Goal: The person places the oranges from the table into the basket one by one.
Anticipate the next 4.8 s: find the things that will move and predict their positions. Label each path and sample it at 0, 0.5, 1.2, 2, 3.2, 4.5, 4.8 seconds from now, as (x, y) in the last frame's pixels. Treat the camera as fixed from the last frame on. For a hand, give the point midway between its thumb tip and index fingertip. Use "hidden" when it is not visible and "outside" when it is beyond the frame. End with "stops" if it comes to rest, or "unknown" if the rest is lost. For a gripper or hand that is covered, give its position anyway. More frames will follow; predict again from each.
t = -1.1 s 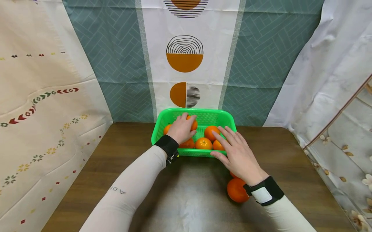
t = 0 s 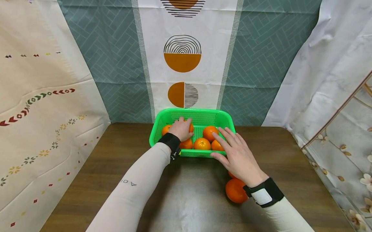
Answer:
left hand: (191, 126) (192, 130) (193, 128) (194, 128) (193, 143) (190, 160) (190, 161)
right hand: (211, 144) (212, 145) (213, 147) (217, 150) (223, 164) (220, 189) (220, 192)

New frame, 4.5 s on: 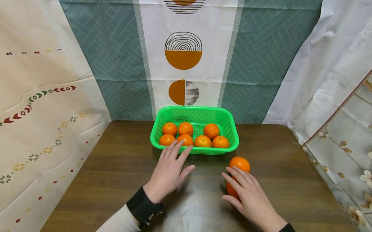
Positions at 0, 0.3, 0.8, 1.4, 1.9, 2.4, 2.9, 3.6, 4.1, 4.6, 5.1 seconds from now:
orange: (237, 188) (237, 188) (237, 188) (235, 193) (233, 195) (230, 197) (227, 181) (225, 150) (226, 133) (225, 127) (222, 127)
right hand: (221, 186) (221, 189) (220, 193) (220, 196) (220, 199) (217, 202) (215, 184) (215, 151) (215, 133) (215, 127) (213, 127)

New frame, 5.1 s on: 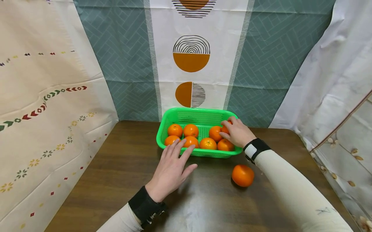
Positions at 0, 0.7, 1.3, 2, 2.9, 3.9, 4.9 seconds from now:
right hand: (219, 129) (217, 130) (217, 132) (218, 133) (217, 147) (228, 174) (229, 176)

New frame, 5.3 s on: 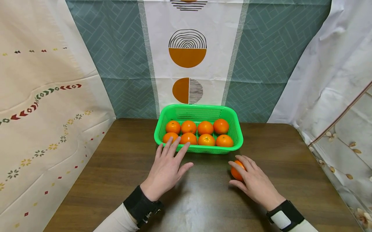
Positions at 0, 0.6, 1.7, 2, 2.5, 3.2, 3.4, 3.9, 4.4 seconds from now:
orange: (239, 170) (240, 170) (234, 164) (231, 150) (226, 132) (218, 128) (217, 128) (216, 129) (211, 129)
left hand: (189, 155) (189, 154) (189, 149) (188, 145) (188, 139) stops
right hand: (228, 173) (229, 174) (222, 167) (219, 153) (215, 133) (209, 126) stops

